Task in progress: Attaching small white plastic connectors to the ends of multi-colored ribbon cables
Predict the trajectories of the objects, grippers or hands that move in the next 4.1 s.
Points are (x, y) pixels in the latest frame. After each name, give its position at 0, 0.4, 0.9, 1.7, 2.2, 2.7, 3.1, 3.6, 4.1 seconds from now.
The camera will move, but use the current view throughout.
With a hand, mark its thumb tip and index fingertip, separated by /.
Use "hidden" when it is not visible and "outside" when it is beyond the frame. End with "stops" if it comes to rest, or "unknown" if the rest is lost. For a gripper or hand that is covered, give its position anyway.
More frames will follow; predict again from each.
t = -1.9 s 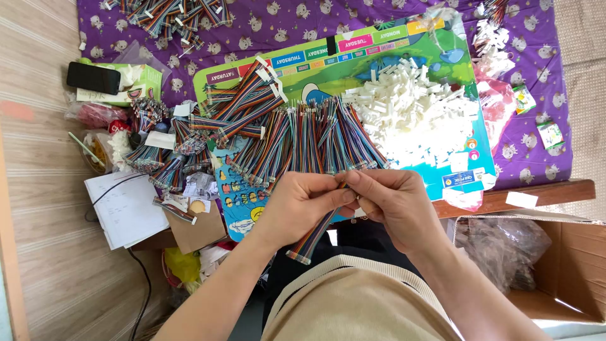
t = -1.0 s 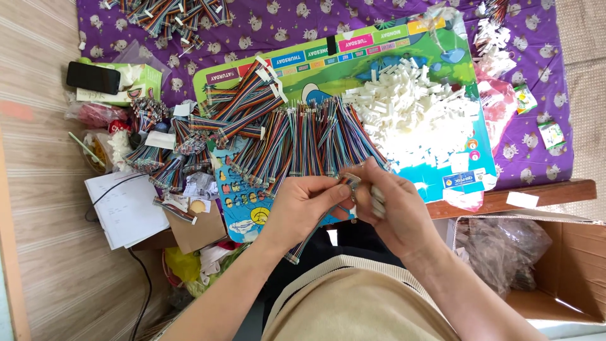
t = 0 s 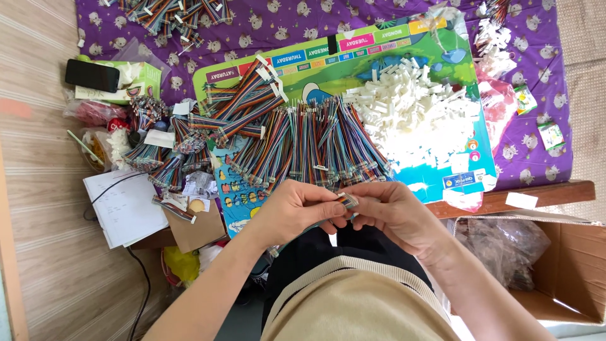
multi-colored ribbon cable: (309, 225) (295, 227) (291, 223) (288, 226) (291, 222) (292, 217) (290, 211) (251, 110) (246, 112)
small white plastic connector: (344, 197) (354, 203) (354, 203) (349, 209) (348, 203) (346, 203) (343, 196) (282, 93) (275, 90)
handful of white plastic connectors: (380, 210) (384, 214) (382, 213) (381, 204) (378, 204) (374, 205) (371, 203) (362, 193) (353, 183)
left hand: (346, 210)/(349, 210) (344, 217)/(345, 219) (342, 216)/(344, 220) (337, 218)/(340, 222) (336, 213)/(339, 224) (337, 209)/(333, 225) (335, 203)/(322, 213) (284, 121)/(284, 107) (316, 169)/(295, 190)
right hand: (352, 203)/(341, 194) (363, 204)/(351, 197) (365, 204)/(353, 196) (353, 212)/(347, 202) (350, 210)/(348, 201) (346, 210)/(345, 203) (343, 203)/(343, 196) (321, 174)/(324, 163) (347, 175)/(336, 173)

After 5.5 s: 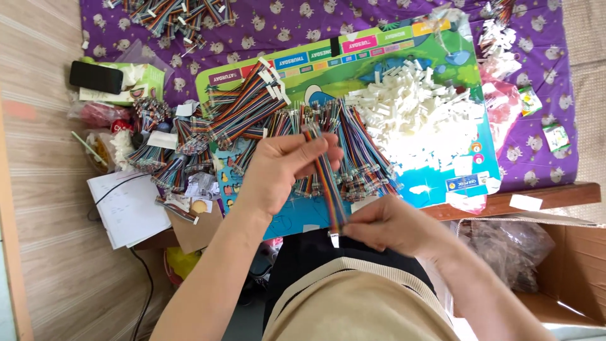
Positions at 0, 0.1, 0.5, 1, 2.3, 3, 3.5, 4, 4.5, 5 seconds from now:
multi-colored ribbon cable: (326, 178) (320, 208) (327, 219) (327, 222) (320, 225) (309, 225) (315, 232) (298, 225) stops
small white plastic connector: hidden hidden hidden hidden hidden (352, 183) (348, 199) (358, 201) (353, 204) (353, 199)
handful of white plastic connectors: hidden hidden hidden hidden (380, 213) (370, 199) (378, 206) (385, 212) (385, 208) (385, 203)
left hand: (326, 144)/(334, 142) (347, 167)/(348, 171) (360, 192)/(360, 199) (350, 194)/(357, 192) (351, 189)/(358, 196) (345, 201)/(350, 199) (353, 217)/(356, 216) (342, 220)/(344, 220) (338, 218)/(343, 221) (342, 212)/(344, 220)
right hand: (349, 231)/(349, 246) (364, 181)/(363, 208) (355, 168)/(350, 188) (366, 163)/(356, 181) (361, 162)/(349, 189) (356, 188)/(345, 161) (356, 209)/(341, 197) (365, 203)/(354, 191) (358, 208)/(349, 196) (354, 203)/(351, 195)

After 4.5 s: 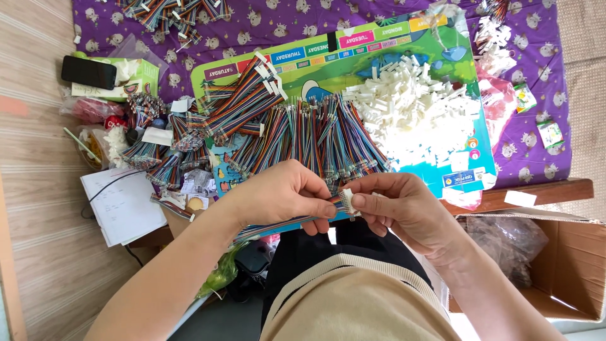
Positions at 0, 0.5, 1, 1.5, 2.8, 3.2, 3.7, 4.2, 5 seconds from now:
multi-colored ribbon cable: (289, 223) (292, 222) (291, 213) (285, 178) (243, 110) hidden hidden hidden hidden
multi-colored ribbon cable: hidden hidden hidden hidden (329, 143) (320, 173) (326, 219) (326, 221) (325, 224)
small white plastic connector: (348, 200) (349, 194) (347, 203) (335, 176) hidden hidden hidden hidden hidden
left hand: (334, 213)/(339, 216) (338, 208)/(340, 216) (334, 211)/(332, 226) (322, 185)/(323, 197) (342, 184)/(347, 178) (315, 124)/(327, 124) (361, 191)/(362, 199) (356, 194)/(360, 197) (358, 196)/(363, 194)
right hand: (354, 203)/(345, 191) (350, 199)/(347, 191) (349, 207)/(343, 202) (345, 183)/(342, 180) (343, 191)/(337, 192) (341, 225)/(333, 233) (359, 157)/(354, 183) (358, 158)/(360, 189) (349, 165)/(355, 191)

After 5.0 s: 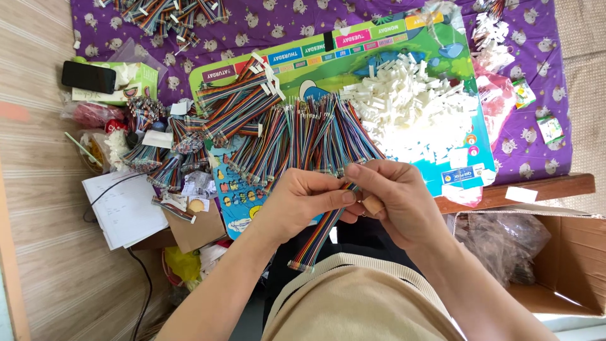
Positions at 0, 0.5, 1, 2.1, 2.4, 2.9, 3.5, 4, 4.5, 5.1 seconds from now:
multi-colored ribbon cable: (323, 225) (320, 230) (318, 228) (323, 227) (323, 226) (310, 219) (307, 237) (302, 235) (299, 229) (296, 230)
small white plastic connector: hidden hidden hidden hidden hidden hidden (347, 204) (350, 211) (356, 214) (356, 214)
handful of white plastic connectors: hidden hidden hidden (375, 224) (374, 225) (366, 200) hidden hidden hidden hidden
left hand: (355, 197)/(360, 194) (351, 202)/(354, 202) (348, 200)/(352, 202) (345, 193)/(352, 199) (345, 197)/(351, 205) (336, 189)/(343, 193) (342, 217)/(347, 222) (346, 232)/(345, 240) (345, 227)/(346, 232) (347, 228)/(349, 231)
right hand: (346, 166)/(352, 192) (360, 167)/(365, 207) (354, 172)/(349, 206) (350, 168)/(351, 199) (347, 171)/(348, 198) (366, 201)/(348, 167) (352, 211)/(346, 196) (358, 220)/(347, 208) (366, 220)/(356, 203) (364, 219)/(354, 205)

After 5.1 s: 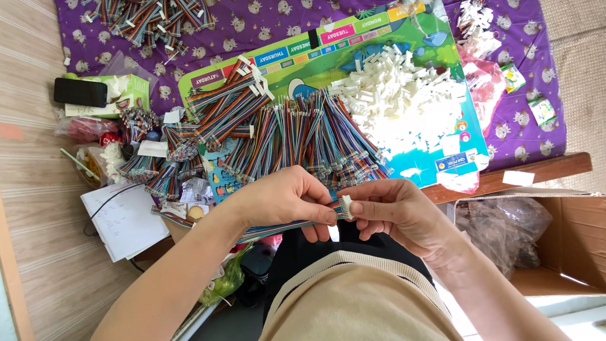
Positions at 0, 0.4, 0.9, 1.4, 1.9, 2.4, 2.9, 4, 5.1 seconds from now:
multi-colored ribbon cable: (286, 226) (290, 228) (284, 218) (228, 107) (229, 109) hidden hidden hidden hidden
multi-colored ribbon cable: hidden hidden hidden hidden hidden (317, 148) (321, 140) (324, 205) (327, 214)
small white plastic connector: (347, 207) (342, 207) (340, 204) (264, 91) hidden hidden hidden hidden hidden
left hand: (336, 220)/(339, 224) (335, 218)/(336, 228) (327, 211)/(328, 228) (255, 107)/(256, 96) (291, 148)/(288, 161) (303, 154)/(305, 147) (338, 166)/(332, 177) (348, 174)/(352, 176) (346, 189)/(339, 198)
right hand: (354, 211)/(344, 198) (343, 215)/(339, 205) (340, 211)/(335, 203) (352, 174)/(347, 167) (340, 179)/(333, 175) (350, 172)/(351, 188) (355, 173)/(351, 197) (369, 150)/(353, 172) (345, 151)/(356, 192)

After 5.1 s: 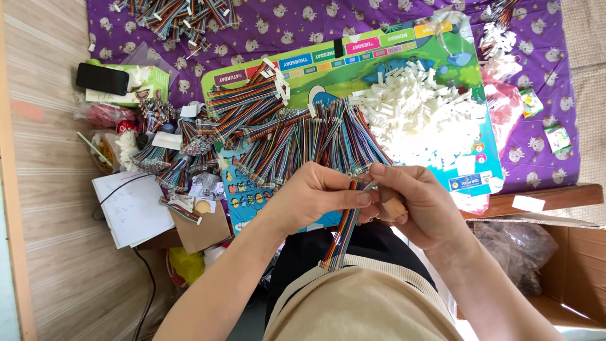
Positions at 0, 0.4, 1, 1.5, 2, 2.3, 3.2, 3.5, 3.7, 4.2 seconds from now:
multi-colored ribbon cable: (347, 224) (344, 226) (331, 208) (322, 225) (312, 227) (305, 226) (303, 228) (302, 229) (301, 229) (305, 232)
small white plastic connector: hidden hidden hidden (366, 183) (365, 201) (367, 204) (365, 219) (361, 214) (360, 216) (359, 209)
handful of white plastic connectors: (400, 217) (374, 212) hidden hidden hidden hidden hidden hidden hidden hidden
left hand: (366, 200)/(359, 208) (368, 200)/(366, 204) (361, 179)/(368, 182) (360, 208)/(364, 207) (356, 219)/(355, 223) (356, 219)/(354, 224) (350, 227)/(355, 231) (347, 223)/(354, 227) (346, 226)/(353, 229) (349, 219)/(353, 227)
right hand: (371, 163)/(379, 204) (360, 170)/(353, 182) (385, 145)/(364, 158) (373, 192)/(359, 174) (376, 204)/(364, 194) (380, 206)/(365, 195) (372, 223)/(363, 213) (366, 221)/(359, 209) (365, 221)/(359, 211) (363, 213)/(359, 204)

